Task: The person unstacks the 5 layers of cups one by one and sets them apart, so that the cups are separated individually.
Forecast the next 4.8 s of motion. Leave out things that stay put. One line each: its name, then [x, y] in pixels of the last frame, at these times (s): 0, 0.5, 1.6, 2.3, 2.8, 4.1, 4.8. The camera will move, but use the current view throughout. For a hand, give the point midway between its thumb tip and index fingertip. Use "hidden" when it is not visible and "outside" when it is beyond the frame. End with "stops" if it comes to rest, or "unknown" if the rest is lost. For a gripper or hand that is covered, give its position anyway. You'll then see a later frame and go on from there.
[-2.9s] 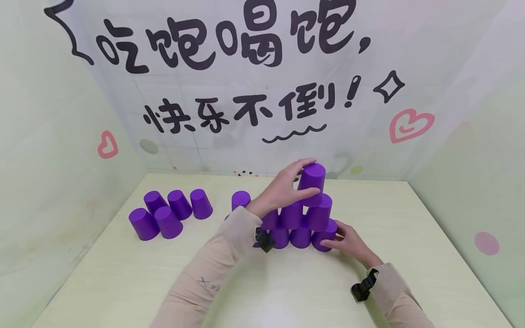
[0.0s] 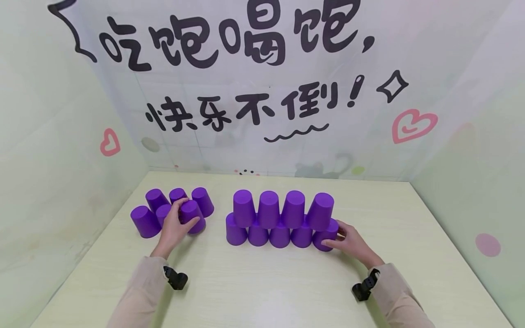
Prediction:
purple plastic cup: [244, 209] [244, 209] [244, 209] [244, 209] [244, 206] [184, 188] [128, 214]
left hand: [192, 209] [192, 212] [199, 191] [242, 191] [249, 200] [185, 178] [124, 203]

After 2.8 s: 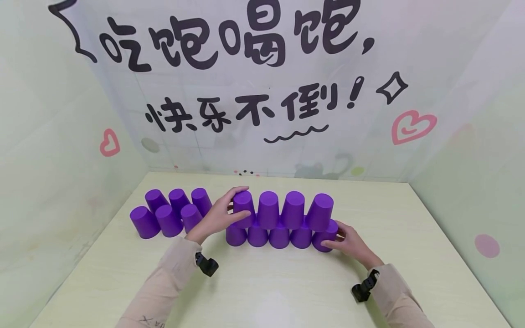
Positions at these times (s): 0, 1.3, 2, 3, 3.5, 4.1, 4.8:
purple plastic cup: [244, 209] [183, 190] [127, 215] [127, 245] [128, 244] [127, 244] [126, 249]
left hand: [249, 201] [185, 179] [124, 204] [124, 232] [124, 234] [121, 230] [141, 194]

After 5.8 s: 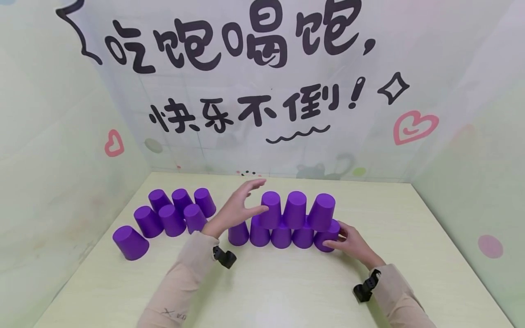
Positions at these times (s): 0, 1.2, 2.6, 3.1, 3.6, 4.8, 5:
purple plastic cup: [271, 210] [262, 201] [149, 223] [152, 238] [158, 243] stops
left hand: [267, 194] [265, 191] [146, 214] [149, 229] [156, 235] [167, 209] [182, 201]

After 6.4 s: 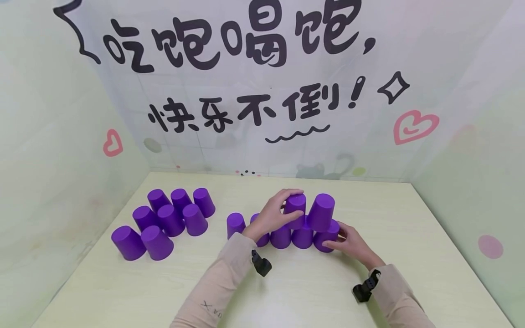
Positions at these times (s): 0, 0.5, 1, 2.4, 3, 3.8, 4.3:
purple plastic cup: [294, 210] [292, 205] [263, 197] [187, 235] [184, 239] stops
left hand: [304, 202] [300, 196] [271, 187] [189, 227] [186, 232] [186, 218] [232, 195]

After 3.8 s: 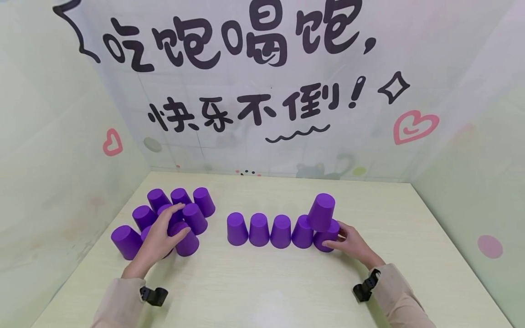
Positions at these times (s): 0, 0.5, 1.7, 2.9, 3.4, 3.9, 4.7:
purple plastic cup: [322, 211] [322, 211] [322, 213] [275, 182] [229, 183] [226, 197] [228, 203]
left hand: [186, 218] [232, 195] [336, 207] [285, 174] [235, 174] [230, 188] [231, 195]

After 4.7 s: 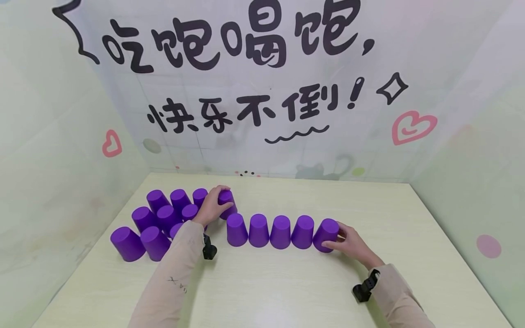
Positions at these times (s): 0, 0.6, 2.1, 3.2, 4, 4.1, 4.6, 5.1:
purple plastic cup: [237, 230] [237, 230] [236, 229] [216, 221] stops
left hand: [231, 196] [230, 190] [239, 220] [220, 213] [220, 213] [220, 213] [227, 199] [253, 206]

